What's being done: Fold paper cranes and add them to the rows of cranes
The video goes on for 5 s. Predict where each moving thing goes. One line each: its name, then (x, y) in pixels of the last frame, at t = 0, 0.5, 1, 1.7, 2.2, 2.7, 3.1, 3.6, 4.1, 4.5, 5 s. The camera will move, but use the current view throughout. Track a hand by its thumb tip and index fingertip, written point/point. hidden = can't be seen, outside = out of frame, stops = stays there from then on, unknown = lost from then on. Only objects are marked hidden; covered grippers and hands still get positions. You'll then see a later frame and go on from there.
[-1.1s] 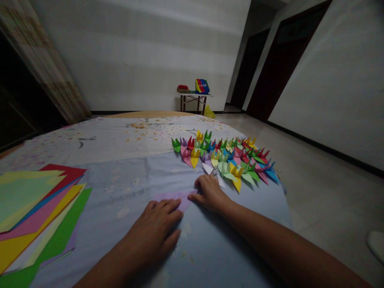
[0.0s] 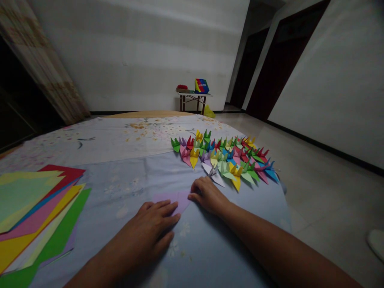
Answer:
left hand: (171, 235)/(185, 219) (174, 234)/(184, 216) (176, 235)/(185, 218) (173, 236)/(181, 224) (183, 221)/(183, 211) (169, 188)/(168, 187) (170, 198)/(158, 216) (175, 209)/(177, 205) (175, 213)/(177, 206) (175, 213)/(177, 207) (175, 214)/(184, 207)
right hand: (190, 197)/(193, 193) (189, 197)/(192, 194) (190, 197)/(192, 195) (196, 191)/(195, 188) (189, 196)/(192, 193) (190, 187)/(189, 173) (191, 193)/(189, 188) (190, 212)/(184, 193) (202, 213)/(193, 213) (189, 195)/(187, 197) (180, 194)/(181, 194)

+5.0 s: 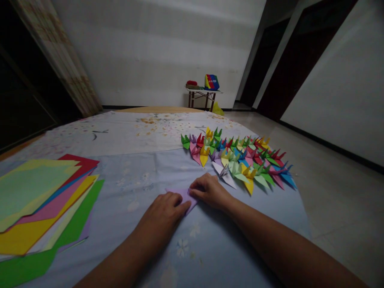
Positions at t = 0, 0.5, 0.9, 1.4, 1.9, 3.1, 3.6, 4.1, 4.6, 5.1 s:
purple origami paper: (187, 198) (188, 197) (188, 197) (190, 197) (192, 199) (194, 197) (195, 197) (194, 196) (195, 197) (185, 199)
left hand: (185, 212)/(194, 206) (185, 214)/(191, 209) (183, 215)/(191, 210) (188, 211)/(192, 209) (191, 208)/(193, 200) (191, 210)/(192, 202) (191, 210)/(192, 201) (191, 210)/(191, 201) (190, 209)/(193, 195) (179, 211)/(179, 192)
right hand: (191, 193)/(191, 192) (195, 191)/(197, 189) (196, 197)/(196, 195) (196, 199)/(196, 196) (196, 199)/(196, 195) (191, 204)/(196, 194) (205, 189)/(206, 187) (193, 204)/(199, 194) (211, 186)/(210, 183) (193, 198)/(196, 191)

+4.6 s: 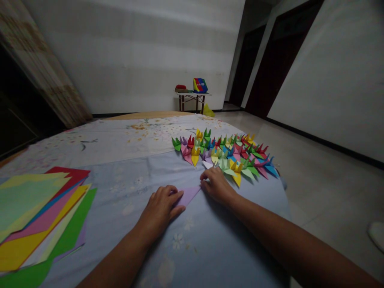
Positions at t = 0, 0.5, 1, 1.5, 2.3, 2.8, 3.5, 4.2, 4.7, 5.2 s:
purple origami paper: (187, 195) (178, 198) (178, 198) (177, 177) (182, 181) (184, 191) (185, 187) (181, 185) (186, 189) (192, 190)
left hand: (183, 207)/(185, 193) (173, 210)/(172, 193) (173, 203)/(167, 211) (177, 191)/(172, 186) (179, 178)/(179, 179) (179, 186)/(179, 181) (180, 182)/(177, 177) (188, 189)/(181, 178) (189, 192)/(181, 177) (188, 191)/(186, 180)
right hand: (202, 183)/(201, 181) (186, 196)/(188, 190) (185, 201)/(188, 190) (190, 184)/(193, 183) (193, 179)/(193, 190) (191, 184)/(190, 191) (190, 182)/(190, 185) (191, 187)/(184, 176) (194, 186)/(187, 184) (193, 180)/(191, 177)

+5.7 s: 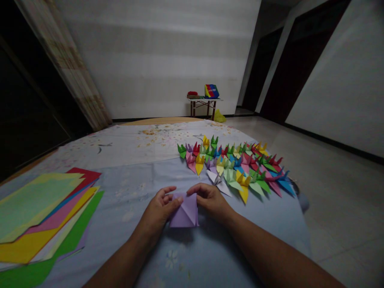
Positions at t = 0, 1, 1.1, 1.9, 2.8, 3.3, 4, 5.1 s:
purple origami paper: (186, 210) (181, 209) (180, 210) (178, 213) (188, 210) (189, 208) (185, 206) (183, 202)
left hand: (185, 197)/(176, 188) (180, 193)/(181, 194) (179, 193)/(180, 195) (179, 193)/(178, 193) (182, 210)/(188, 197) (183, 209)/(187, 199) (190, 220)/(184, 201) (197, 240)/(188, 212)
right hand: (189, 198)/(189, 196) (188, 198)/(189, 197) (189, 198)/(189, 197) (188, 199)/(189, 202) (190, 199)/(186, 197) (202, 204)/(201, 205) (190, 205)/(189, 207) (189, 205)/(188, 202)

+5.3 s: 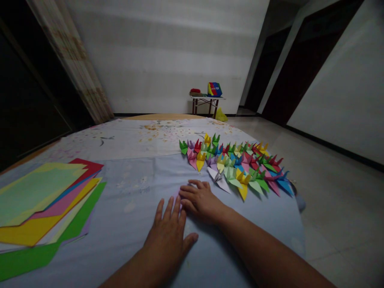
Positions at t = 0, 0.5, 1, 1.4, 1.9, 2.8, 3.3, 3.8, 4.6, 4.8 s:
purple origami paper: (178, 198) (183, 197) (186, 198) (187, 198) (187, 199) (178, 202) (178, 201) (183, 202) (185, 199) (186, 199)
left hand: (196, 232)/(187, 209) (191, 218)/(188, 206) (184, 213)/(185, 199) (184, 215)/(185, 199) (183, 216)/(186, 200) (191, 223)/(187, 205) (189, 240)/(190, 214) (177, 210)/(179, 210) (177, 209)/(185, 207) (178, 209)/(185, 208)
right hand: (184, 201)/(179, 194) (191, 197)/(187, 190) (194, 199)/(193, 198) (197, 202)/(192, 193) (197, 203)/(192, 199) (183, 203)/(177, 192) (184, 204)/(178, 192) (191, 200)/(184, 190) (200, 196)/(192, 197) (199, 197)/(191, 196)

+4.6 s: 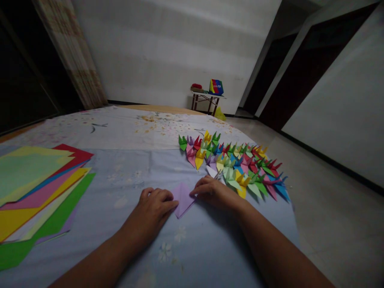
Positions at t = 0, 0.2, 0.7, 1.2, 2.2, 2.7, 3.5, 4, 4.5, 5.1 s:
left hand: (173, 209)/(182, 207) (174, 209)/(182, 207) (173, 210)/(184, 206) (175, 215)/(183, 215) (172, 223)/(188, 212) (173, 224)/(187, 215) (173, 222)/(189, 215) (174, 225)/(186, 220) (171, 225)/(190, 218) (173, 224)/(191, 218)
right hand: (198, 196)/(190, 197) (198, 197)/(189, 196) (194, 196)/(187, 193) (188, 193)/(190, 194) (184, 192)/(186, 191) (184, 193)/(186, 192) (184, 193)/(186, 192) (185, 193)/(186, 192) (188, 190)/(188, 189) (183, 196)/(189, 190)

